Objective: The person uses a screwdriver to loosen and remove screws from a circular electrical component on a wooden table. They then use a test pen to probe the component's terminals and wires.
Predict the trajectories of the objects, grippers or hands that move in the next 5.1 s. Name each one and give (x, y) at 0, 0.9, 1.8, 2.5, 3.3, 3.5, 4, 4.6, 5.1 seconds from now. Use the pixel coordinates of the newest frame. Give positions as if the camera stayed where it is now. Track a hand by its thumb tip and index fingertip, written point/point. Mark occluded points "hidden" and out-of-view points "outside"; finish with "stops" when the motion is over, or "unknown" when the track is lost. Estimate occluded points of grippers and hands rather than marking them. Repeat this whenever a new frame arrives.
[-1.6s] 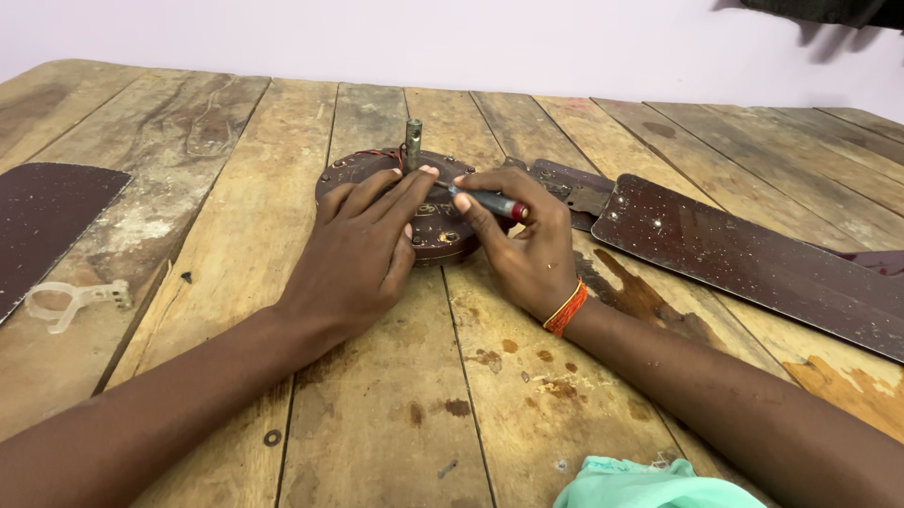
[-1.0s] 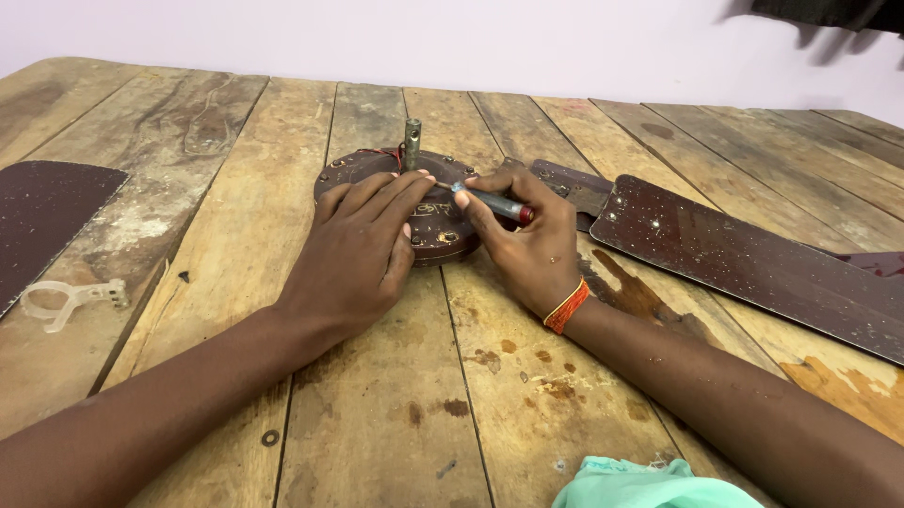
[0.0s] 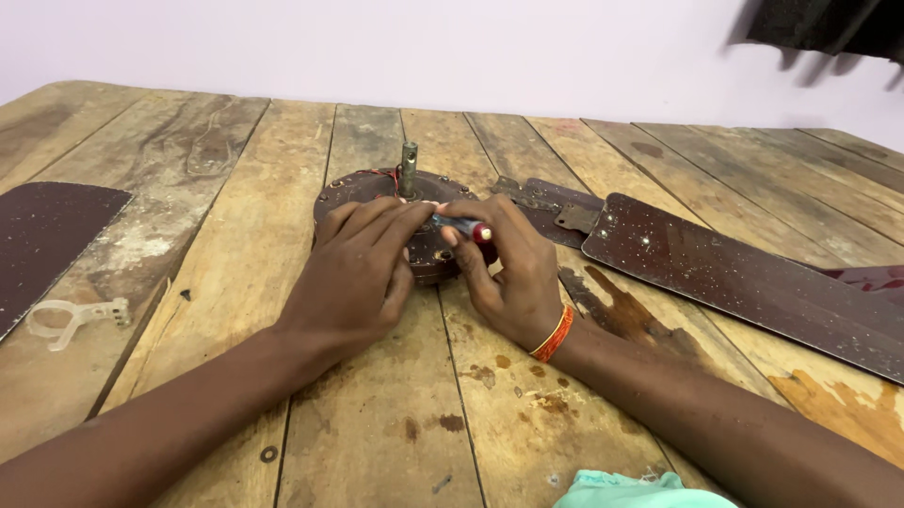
blue tester screwdriver with red cap: (460, 224) (460, 244) (451, 244) (449, 244) (446, 255) (457, 246) (445, 260) (463, 239) (463, 234)
right hand: (449, 233)/(449, 212) (461, 235)/(446, 219) (461, 249)/(454, 230) (457, 249)/(444, 226) (456, 258)/(437, 236) (436, 252)/(459, 234) (424, 272)/(433, 245) (437, 247)/(466, 221) (441, 232)/(463, 219)

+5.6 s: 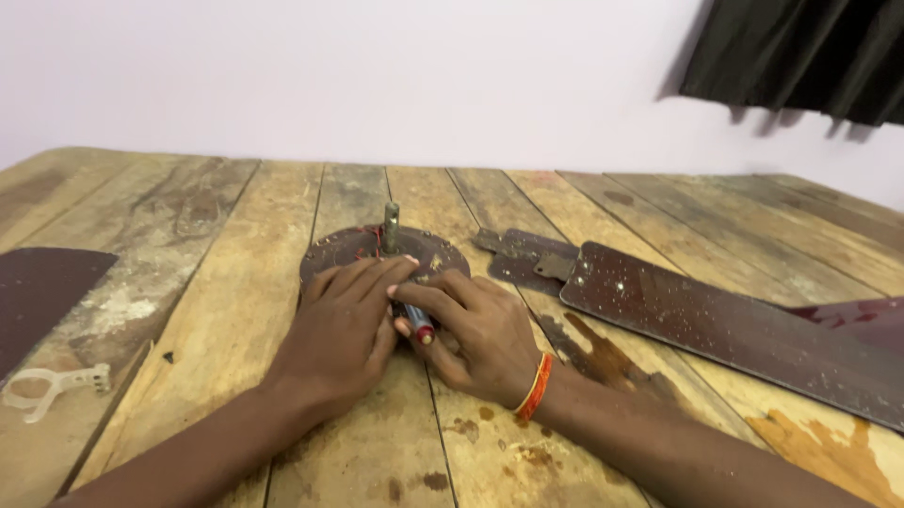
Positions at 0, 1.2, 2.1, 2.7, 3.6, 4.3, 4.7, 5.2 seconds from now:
blue tester screwdriver with red cap: (418, 319) (455, 274) (446, 280) (459, 266) (460, 261) (476, 255) stops
left hand: (393, 319)/(405, 258) (389, 315)/(398, 260) (389, 320)/(394, 267) (389, 318)/(392, 263) (414, 331)/(413, 285) (405, 334)/(394, 279) (383, 331)/(385, 277) (374, 332)/(383, 276)
right hand: (415, 328)/(402, 287) (444, 273)/(457, 279) (443, 276)/(450, 281) (461, 266)/(467, 268) (468, 253)/(472, 261) (481, 250)/(484, 247) (480, 248)/(481, 248) (476, 250)/(483, 257)

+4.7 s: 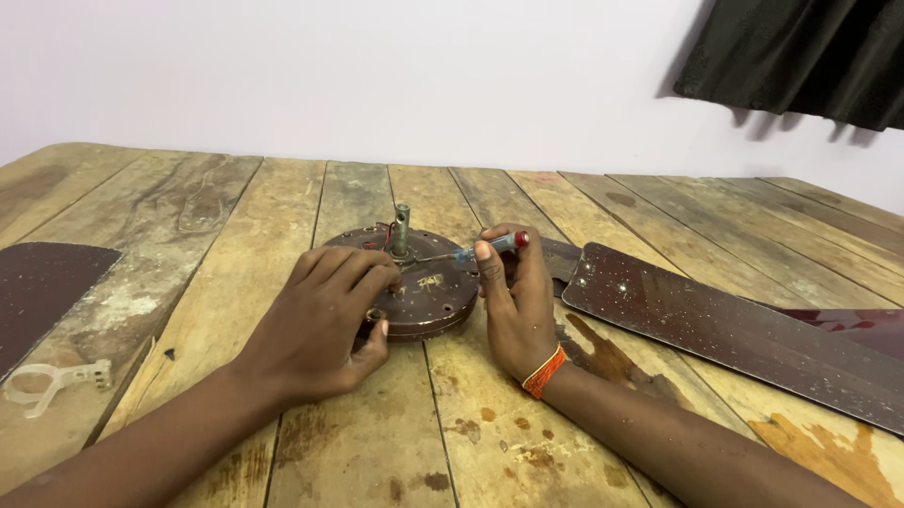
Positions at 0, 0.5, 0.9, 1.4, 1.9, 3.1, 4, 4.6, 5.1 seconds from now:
left hand: (383, 327)/(387, 273) (375, 328)/(385, 272) (378, 324)/(383, 275) (379, 323)/(385, 272) (381, 320)/(387, 273) (377, 321)/(383, 278) (378, 308)/(373, 264) stops
right hand: (482, 244)/(483, 244) (478, 246)/(485, 254) (475, 252)/(469, 250) (476, 248)/(476, 250) (490, 243)/(501, 228) (488, 246)/(507, 209) (489, 246)/(498, 255) (489, 240)/(496, 251) (472, 246)/(489, 247)

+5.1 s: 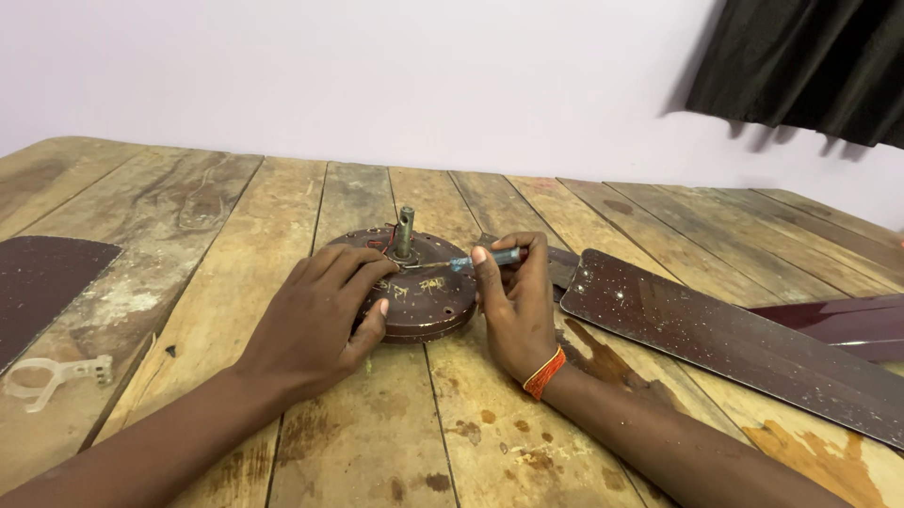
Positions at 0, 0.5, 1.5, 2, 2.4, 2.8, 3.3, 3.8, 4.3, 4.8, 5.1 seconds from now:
blue tester screwdriver with red cap: (476, 261) (475, 264) (477, 260) (477, 262) (474, 266) (472, 267) (483, 275) (507, 257) (480, 270) stops
right hand: (479, 250)/(495, 252) (470, 258)/(492, 256) (486, 246)/(494, 253) (471, 254)/(493, 254) (465, 258)/(494, 257) (466, 261)/(494, 256) (483, 263)/(489, 270) (485, 250)/(512, 251) (456, 276)/(467, 260) (453, 276)/(455, 269) (454, 274)/(463, 276)

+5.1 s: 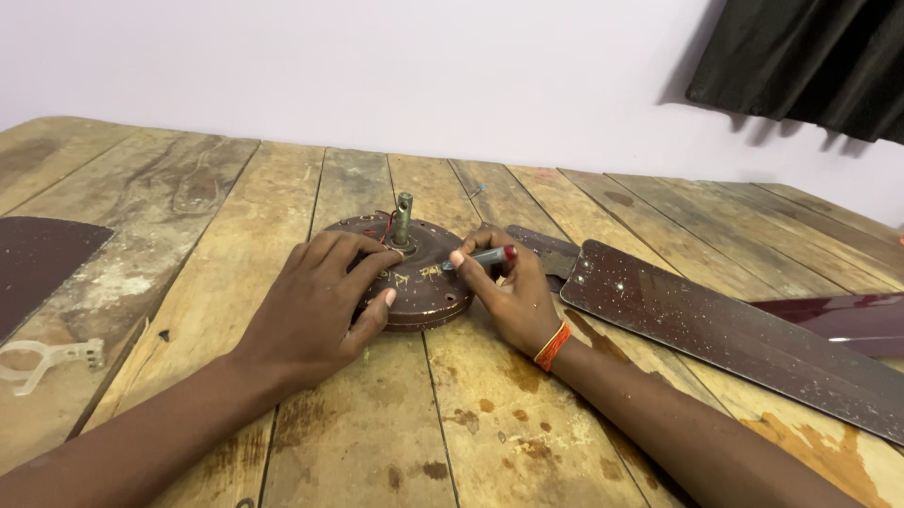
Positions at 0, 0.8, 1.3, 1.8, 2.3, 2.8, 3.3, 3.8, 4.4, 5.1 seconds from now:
blue tester screwdriver with red cap: (482, 260) (478, 266) (470, 264) (470, 252) (466, 245) (462, 241) (467, 247) stops
left hand: (388, 299)/(388, 257) (413, 336)/(429, 282) (441, 341)/(434, 285) (445, 342)/(436, 272) (443, 347)/(441, 259) (443, 353)/(431, 254) (445, 357)/(434, 245) (443, 353)/(436, 238) (448, 355)/(442, 251) (447, 355)/(450, 249)
right hand: (453, 260)/(461, 263) (451, 272)/(459, 283) (439, 283)/(452, 275) (449, 274)/(448, 250) (463, 263)/(456, 221) (446, 265)/(456, 241) (444, 266)/(453, 255) (441, 271)/(466, 261) (440, 274)/(467, 274) (435, 275)/(471, 282)

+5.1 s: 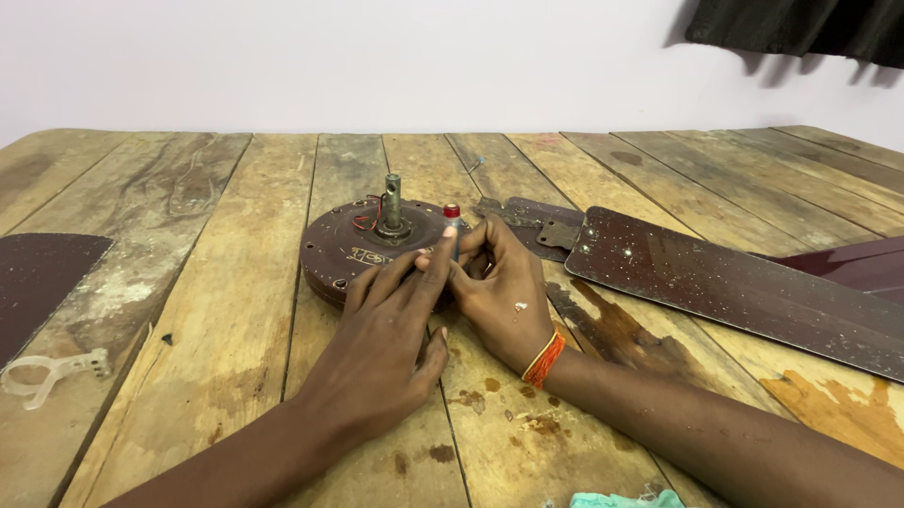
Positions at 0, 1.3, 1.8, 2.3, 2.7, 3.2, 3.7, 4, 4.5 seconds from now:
blue tester screwdriver with red cap: (451, 229) (450, 230) (446, 233) (441, 231) (435, 233) stops
left hand: (444, 337)/(437, 230) (436, 336)/(451, 244) (432, 337)/(449, 243) (428, 338)/(447, 239) (429, 340)/(444, 244) (430, 338)/(448, 246) stops
right hand: (425, 257)/(462, 261) (451, 275)/(446, 235) (454, 277)/(453, 231) (447, 274)/(447, 235) (449, 272)/(449, 246) (451, 272)/(446, 246) (453, 277)/(447, 260) (445, 275)/(439, 253) (442, 276)/(433, 257)

